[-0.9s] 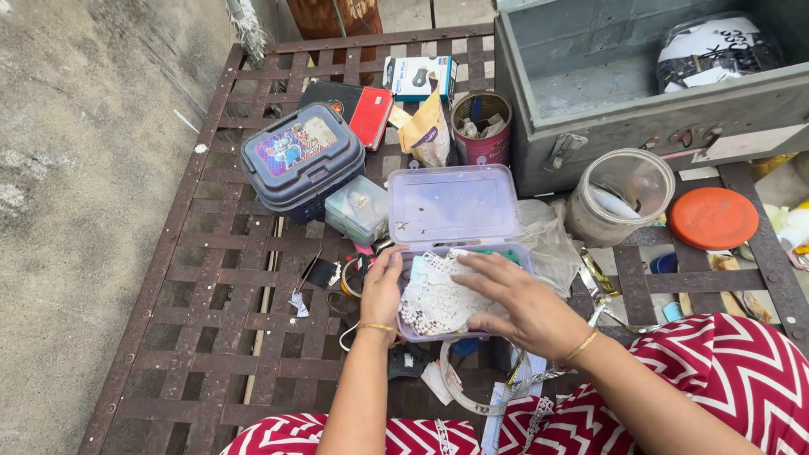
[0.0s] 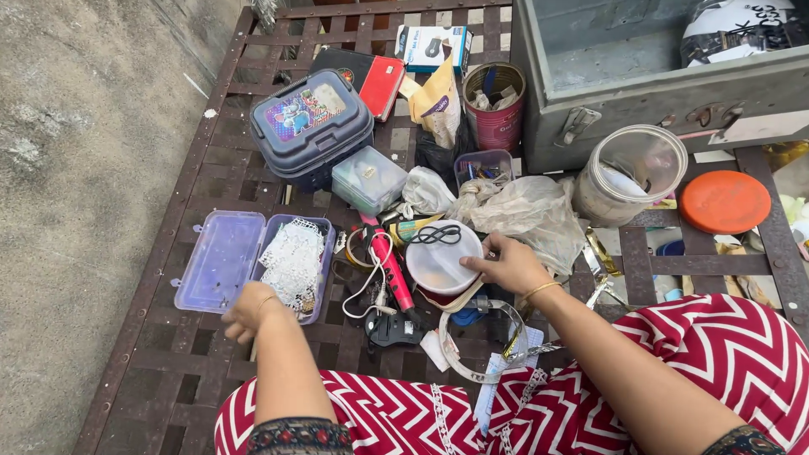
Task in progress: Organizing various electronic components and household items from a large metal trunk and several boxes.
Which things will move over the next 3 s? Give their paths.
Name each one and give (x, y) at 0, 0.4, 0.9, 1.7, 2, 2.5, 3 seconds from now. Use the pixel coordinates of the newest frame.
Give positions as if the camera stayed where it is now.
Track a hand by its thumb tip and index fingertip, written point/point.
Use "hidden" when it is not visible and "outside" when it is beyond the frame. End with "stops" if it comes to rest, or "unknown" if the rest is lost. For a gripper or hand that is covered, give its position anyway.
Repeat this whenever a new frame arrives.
round translucent container with white lid: (444, 257) (456, 256) (469, 227) (492, 259) (466, 249) stops
pink hair styling iron with cord: (391, 268) (391, 268) (391, 268) (391, 268) (391, 268) (394, 242) (321, 292)
left hand: (252, 289)/(235, 307) (445, 249)/(432, 219) (474, 279)/(433, 196) (493, 297)/(476, 235) (480, 275)/(439, 227) (414, 266)/(387, 266) (354, 291)/(367, 287)
right hand: (467, 258)/(484, 259) (487, 257)/(497, 254) (511, 221)/(508, 229) (495, 296)/(492, 218) (468, 266)/(466, 241) (467, 280)/(462, 250) (446, 273)/(438, 268)

